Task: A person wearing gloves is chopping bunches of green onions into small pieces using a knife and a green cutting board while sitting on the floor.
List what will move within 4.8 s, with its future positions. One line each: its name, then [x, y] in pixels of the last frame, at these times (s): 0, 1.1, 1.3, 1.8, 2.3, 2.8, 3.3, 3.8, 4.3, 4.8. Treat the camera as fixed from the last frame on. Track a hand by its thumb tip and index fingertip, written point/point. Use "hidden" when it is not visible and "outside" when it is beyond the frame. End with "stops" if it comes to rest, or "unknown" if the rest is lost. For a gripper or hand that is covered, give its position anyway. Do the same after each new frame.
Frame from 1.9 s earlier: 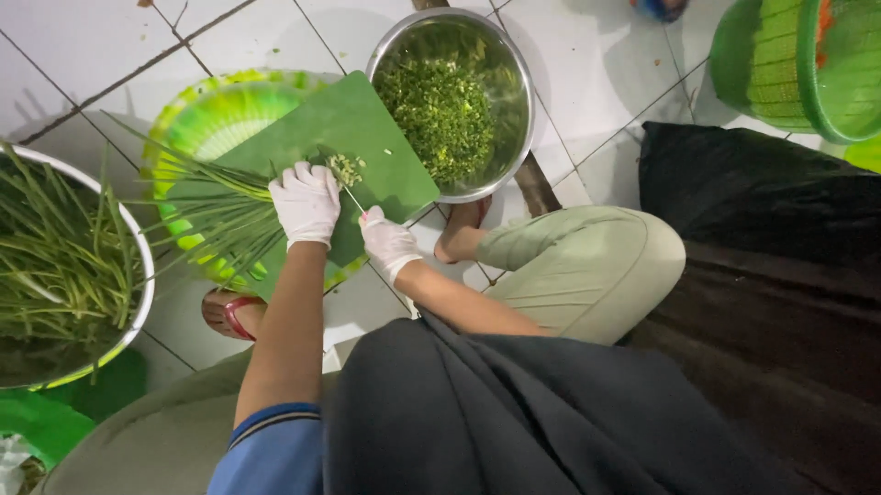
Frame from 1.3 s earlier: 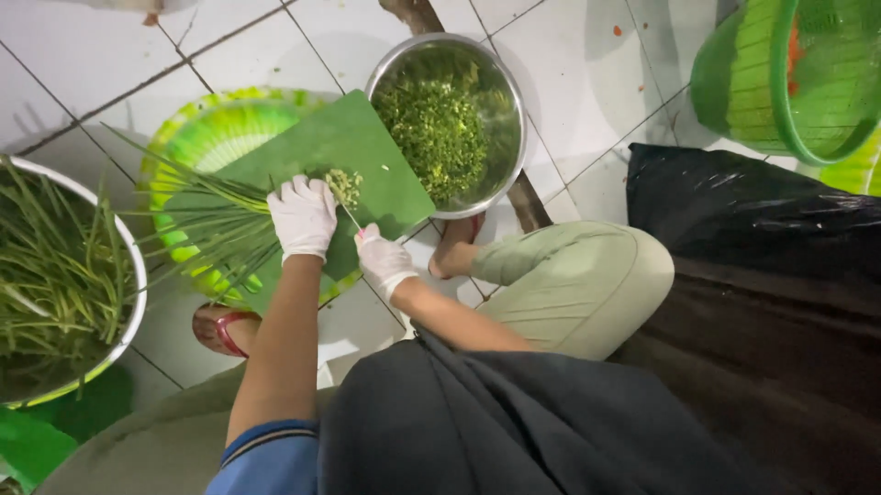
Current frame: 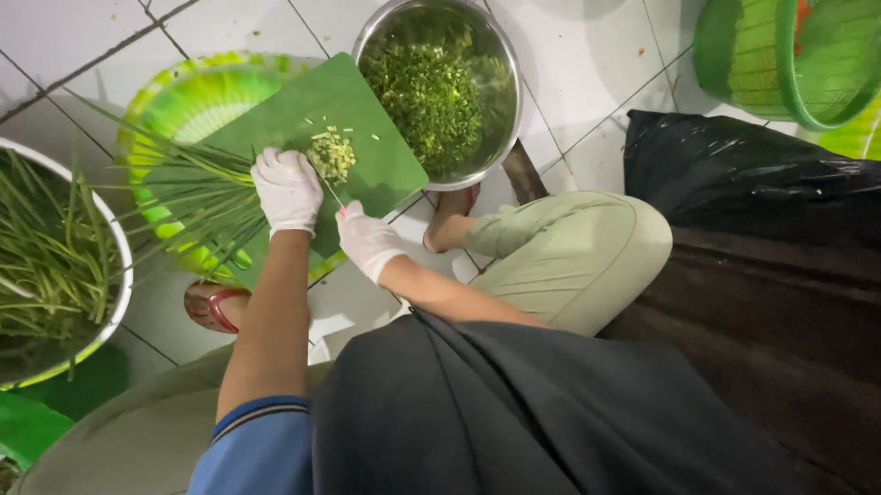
pink-handled knife: [333, 194] [343, 172] [367, 160] [364, 186] [344, 190] [334, 193] [348, 185] [340, 191] [324, 160] [325, 157]
bunch of green onions: [238, 186] [228, 181] [226, 185] [226, 177] [226, 184] [229, 182] [226, 193] [230, 188] [226, 205] [240, 207]
left hand: [305, 154]/[294, 160] [293, 153]/[286, 153] [298, 157]/[290, 166] [305, 157]/[288, 150] [304, 156]/[287, 156] [298, 152]/[291, 161] [295, 153]/[287, 160] [308, 150]/[294, 155] [297, 157]/[285, 159] [305, 183]/[294, 157]
right hand: [344, 196]/[348, 217] [353, 200]/[362, 194] [370, 186]/[377, 182] [378, 214]/[378, 206] [348, 210]/[360, 218] [347, 210]/[349, 218] [355, 206]/[365, 212] [352, 215]/[360, 221] [339, 194]/[337, 195] [322, 201]/[318, 198]

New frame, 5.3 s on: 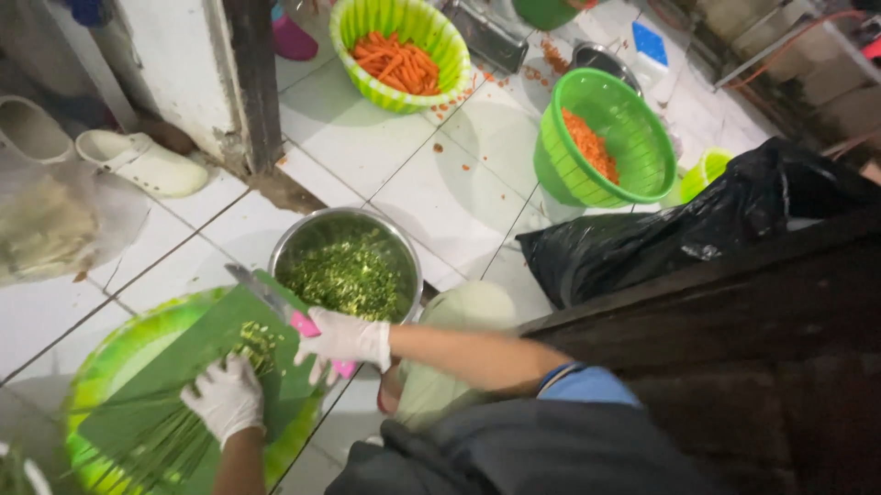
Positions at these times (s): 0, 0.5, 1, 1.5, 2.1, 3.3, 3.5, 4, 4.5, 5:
pink-handled knife: [285, 311] [286, 318] [274, 323] [284, 321] [292, 332] [296, 337] [299, 341] stops
right hand: [303, 353]/[309, 341] [296, 352]/[304, 348] [287, 358]/[299, 357] [293, 354]/[306, 353] [300, 360]/[313, 361] [306, 367]/[317, 368] stops

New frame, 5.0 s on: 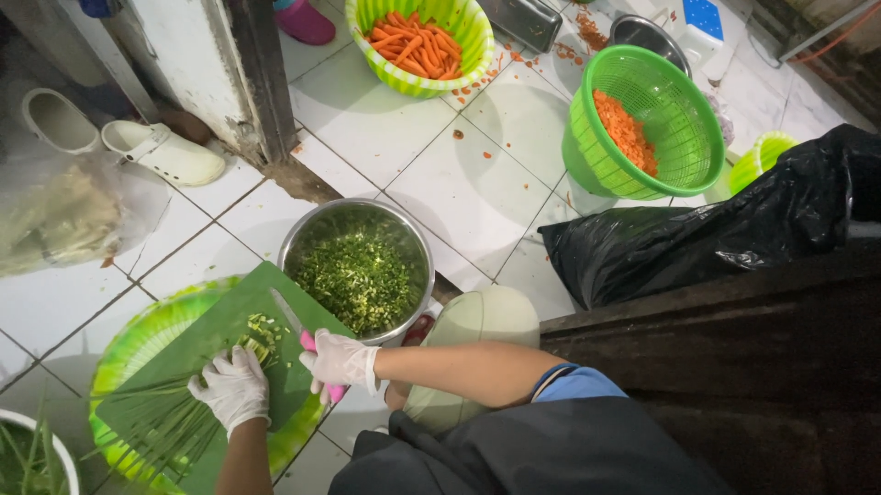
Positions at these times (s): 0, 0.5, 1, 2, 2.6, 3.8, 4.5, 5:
pink-handled knife: [301, 331] [302, 329] [301, 325] [308, 307] [298, 340] [281, 353] [294, 363] [286, 364]
bunch of green onions: [189, 406] [191, 404] [196, 400] [208, 381] [197, 394] [201, 395] stops
left hand: [251, 354]/[237, 352] [253, 351]/[240, 352] [251, 348]/[240, 355] [259, 331]/[248, 333] [248, 337]/[238, 328] [257, 336]/[244, 340] stops
right hand: [307, 360]/[322, 361] [309, 357]/[323, 357] [309, 356]/[324, 357] [322, 361]/[331, 346] [305, 360]/[322, 347] [283, 358]/[306, 370] [301, 379]/[317, 375] [291, 373]/[308, 380]

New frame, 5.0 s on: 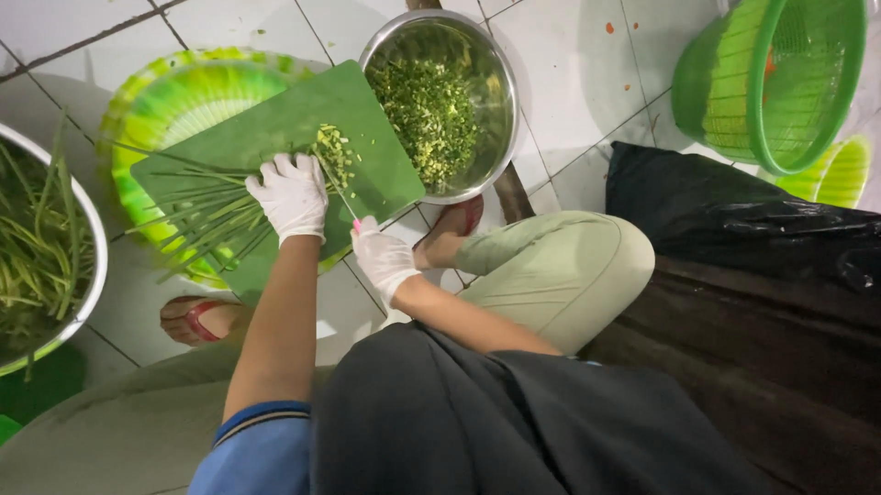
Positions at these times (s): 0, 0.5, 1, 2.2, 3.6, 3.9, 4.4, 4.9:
pink-handled knife: [348, 209] [347, 204] [389, 189] [351, 163] [425, 156] [389, 180] [406, 191] [412, 203]
bunch of green onions: [242, 199] [239, 201] [236, 207] [231, 200] [240, 211] [230, 208] [219, 201] [228, 207]
left hand: [311, 157]/[300, 159] [304, 157]/[296, 166] [305, 161]/[296, 173] [306, 160]/[296, 169] [307, 162]/[296, 174] [300, 159]/[291, 173] [298, 152]/[281, 157] [289, 162]/[256, 142]
right hand: [355, 222]/[365, 235] [348, 211]/[360, 227] [385, 209]/[398, 213] [358, 194]/[369, 192] [428, 161]/[413, 176] [396, 189]/[376, 209] [415, 200]/[397, 227] [421, 217]/[415, 247]

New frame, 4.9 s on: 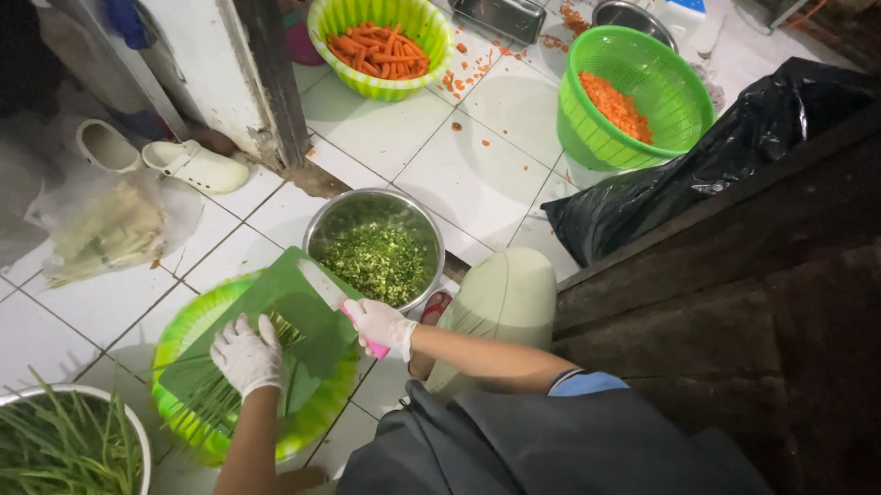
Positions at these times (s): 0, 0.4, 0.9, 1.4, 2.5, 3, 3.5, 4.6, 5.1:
pink-handled knife: [337, 300] [339, 298] [316, 297] [320, 293] [325, 291] [323, 291] [324, 294] stops
bunch of green onions: [234, 370] [261, 352] stops
left hand: [265, 320]/[243, 318] [198, 376]/[197, 376] [191, 343]/[199, 346] [219, 333]/[203, 337] [253, 361]/[187, 337] [264, 372]/[193, 338] [265, 379]/[195, 343] [269, 381]/[203, 344] [268, 381]/[202, 346]
right hand: [347, 305]/[358, 331] [344, 304]/[354, 324] [326, 310]/[334, 324] [329, 307]/[339, 321] [333, 303]/[345, 318] [332, 304]/[344, 315] [333, 309]/[345, 320] stops

